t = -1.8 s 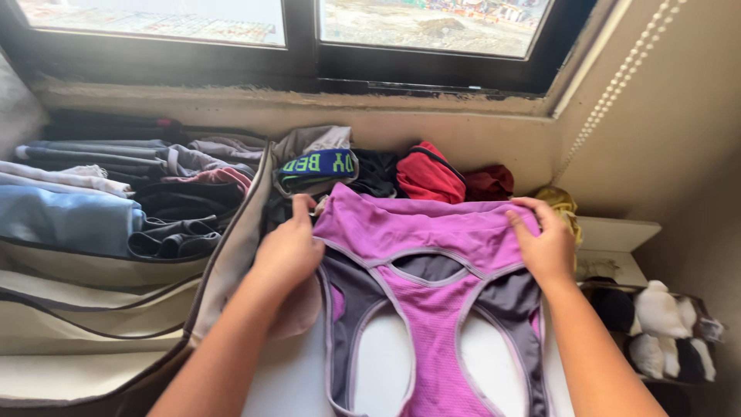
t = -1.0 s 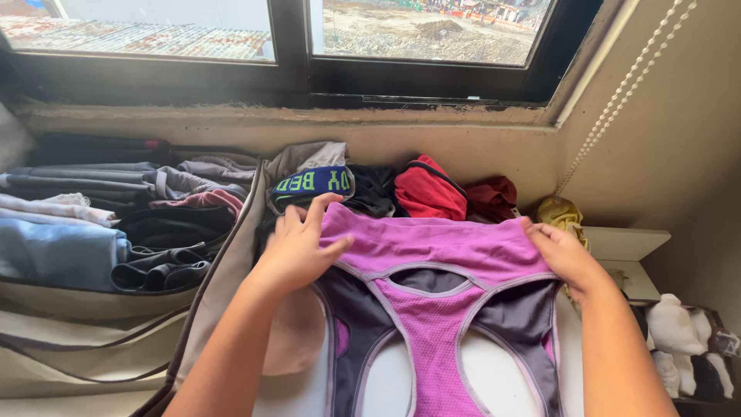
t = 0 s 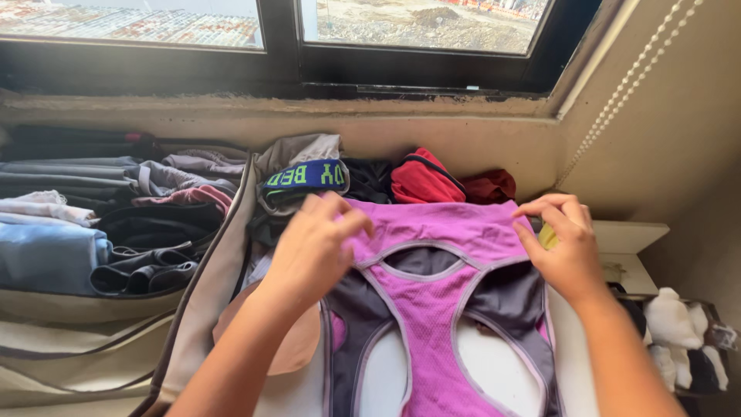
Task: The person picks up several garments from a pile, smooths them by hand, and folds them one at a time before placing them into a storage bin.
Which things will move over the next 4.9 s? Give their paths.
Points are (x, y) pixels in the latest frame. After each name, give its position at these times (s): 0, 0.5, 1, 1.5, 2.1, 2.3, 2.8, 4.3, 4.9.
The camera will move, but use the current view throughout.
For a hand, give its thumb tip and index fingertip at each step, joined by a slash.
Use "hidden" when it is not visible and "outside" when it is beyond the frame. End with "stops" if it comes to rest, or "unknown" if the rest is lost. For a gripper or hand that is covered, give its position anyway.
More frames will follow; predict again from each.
purple and gray sports bra: (431, 290) (422, 310) (426, 323) (427, 254) (415, 248) (419, 239) (416, 245) (463, 249) (445, 253)
left hand: (346, 232)/(355, 223) outside/(386, 398) outside (342, 218)/(344, 220) (368, 223)/(373, 193) (414, 264)/(421, 228) (397, 260)/(409, 243) (402, 244)/(410, 220) (429, 265)/(426, 225)
right hand: (517, 225)/(521, 214) outside/(517, 394) outside/(545, 407) (538, 225)/(535, 227) (467, 221)/(482, 200) (427, 267)/(432, 221) (410, 275)/(412, 229) (419, 233)/(410, 228) (483, 231)/(503, 210)

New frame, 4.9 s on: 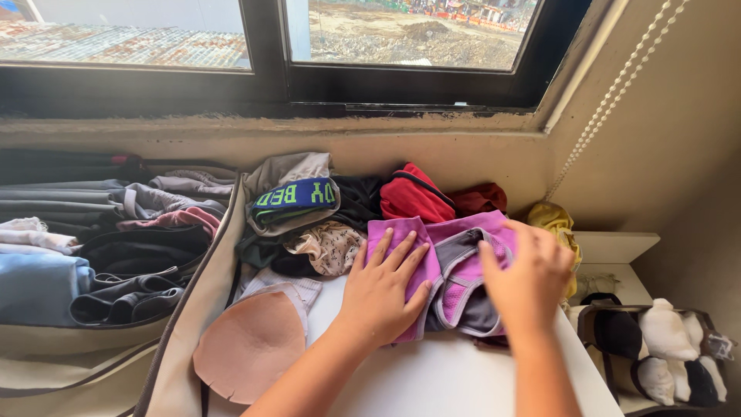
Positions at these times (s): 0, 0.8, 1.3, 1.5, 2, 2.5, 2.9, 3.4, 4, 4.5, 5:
purple and gray sports bra: (442, 273) (417, 272) (413, 271) (416, 281) (418, 285) (398, 332) (393, 338) (405, 308) (403, 294) (410, 289) (392, 336)
left hand: (426, 286)/(422, 244) (406, 275)/(414, 250) (390, 248)/(385, 234) (394, 253)/(383, 236) (401, 277)/(378, 261) (377, 342)/(373, 333) (352, 405)/(382, 349) (391, 306)/(375, 304) (388, 266)/(345, 275) (401, 287)/(389, 265) (381, 351)/(373, 294)
right hand: (480, 249)/(500, 229) (439, 254)/(444, 230) (393, 294)/(395, 268) (424, 264)/(425, 239) (416, 283)/(431, 244) (407, 350)/(410, 328) (434, 394)/(410, 355) (429, 314)/(423, 289) (412, 271)/(429, 275) (431, 288)/(434, 268) (413, 375)/(383, 311)

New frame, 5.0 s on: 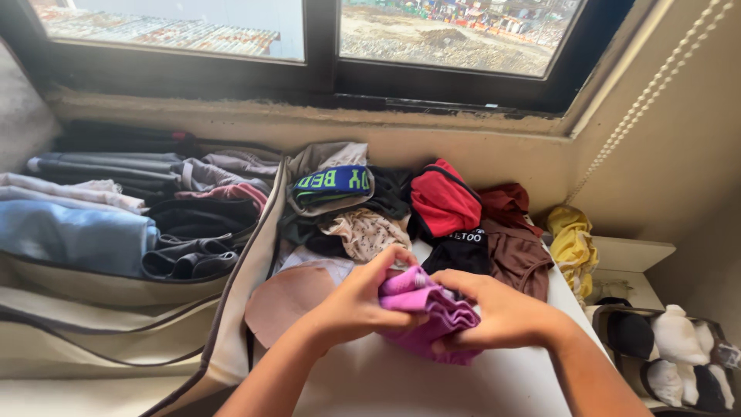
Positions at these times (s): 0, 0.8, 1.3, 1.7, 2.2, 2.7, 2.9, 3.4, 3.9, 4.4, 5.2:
purple and gray sports bra: (428, 313) (447, 276) (441, 285) (409, 290) (424, 301) (420, 273) (400, 266) (359, 223) (284, 173) (307, 173) (161, 198)
left hand: (421, 323)/(413, 274) (389, 241)/(404, 254) (406, 214)/(427, 224) (407, 239)/(422, 220) (424, 240)/(421, 208) (433, 261)/(420, 228) (406, 230)/(398, 224) (260, 212)/(256, 184) (185, 271)/(194, 244) (181, 281)/(138, 239) (175, 278)/(179, 249)
right hand: (447, 349)/(418, 293) (468, 272)/(453, 262) (470, 288)/(447, 273) (430, 288)/(414, 276) (429, 308)/(419, 272) (423, 290)/(426, 253) (390, 290)/(424, 226) (364, 252)/(371, 183) (292, 185)/(332, 115) (312, 192)/(325, 149) (174, 218)/(169, 178)

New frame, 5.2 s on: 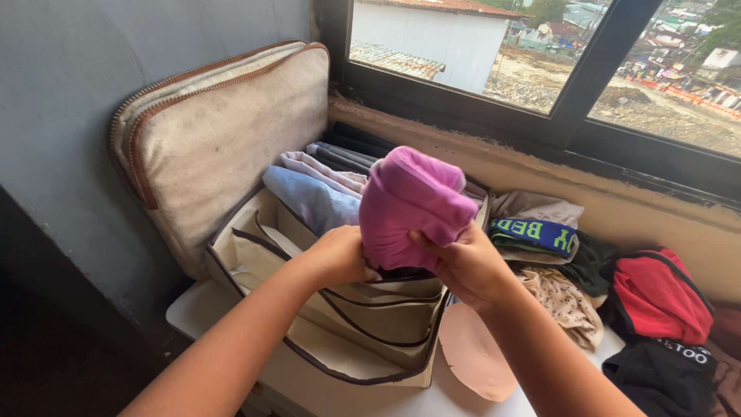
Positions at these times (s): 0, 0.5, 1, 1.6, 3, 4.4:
purple and gray sports bra: (412, 211) (404, 230) (387, 244) (365, 272) (365, 281) (461, 305)
left hand: (378, 274)/(384, 250) (363, 289)/(381, 249) (376, 257)/(375, 230) (338, 299)/(358, 252) (340, 292)/(347, 260) (610, 355)/(607, 323)
right hand: (421, 231)/(419, 196) (412, 246)/(406, 205) (402, 271)/(401, 208) (408, 289)/(372, 242) (352, 321)/(342, 271) (685, 339)/(687, 326)

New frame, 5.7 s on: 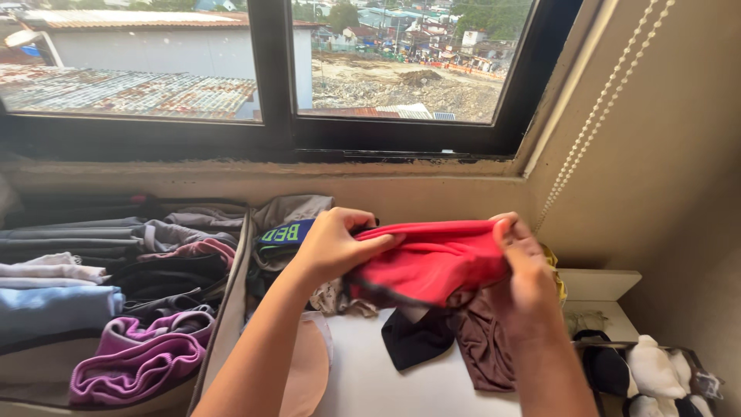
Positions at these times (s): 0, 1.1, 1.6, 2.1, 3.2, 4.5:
red sports bra with black trim: (431, 262) (439, 275) (424, 330) (423, 350) (404, 345) (429, 318)
left hand: (390, 241)/(368, 244) (297, 215)/(314, 223) (349, 221)/(335, 202) (413, 350)/(403, 305) (307, 288)/(309, 281) (364, 301)/(354, 275)
right hand: (504, 224)/(499, 224) (577, 219)/(587, 234) (522, 247)/(524, 228) (411, 355)/(414, 306) (357, 277)/(354, 253) (480, 313)/(454, 296)

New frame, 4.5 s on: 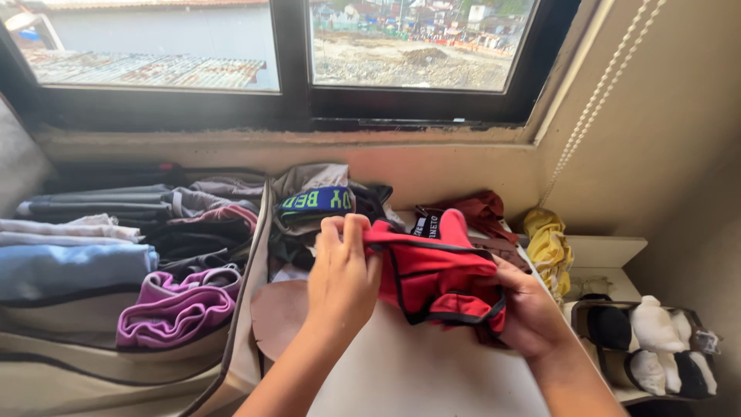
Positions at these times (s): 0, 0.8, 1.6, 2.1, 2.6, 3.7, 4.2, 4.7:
red sports bra with black trim: (438, 272) (416, 267) (436, 181) (440, 184) (471, 173) (406, 177) (427, 205) (418, 179)
left hand: (376, 257)/(368, 233) (352, 187)/(384, 191) (401, 142)/(404, 155) (379, 148)/(383, 167) (424, 170)/(424, 161) (401, 141)/(363, 125) (393, 150)/(405, 163) (375, 124)/(376, 96)
right hand: (486, 269)/(461, 254) (469, 239)/(445, 234) (475, 198)/(444, 152) (521, 179)/(490, 156) (532, 171)/(498, 120) (413, 159)/(412, 145) (454, 145)/(423, 151) (463, 148)/(449, 156)

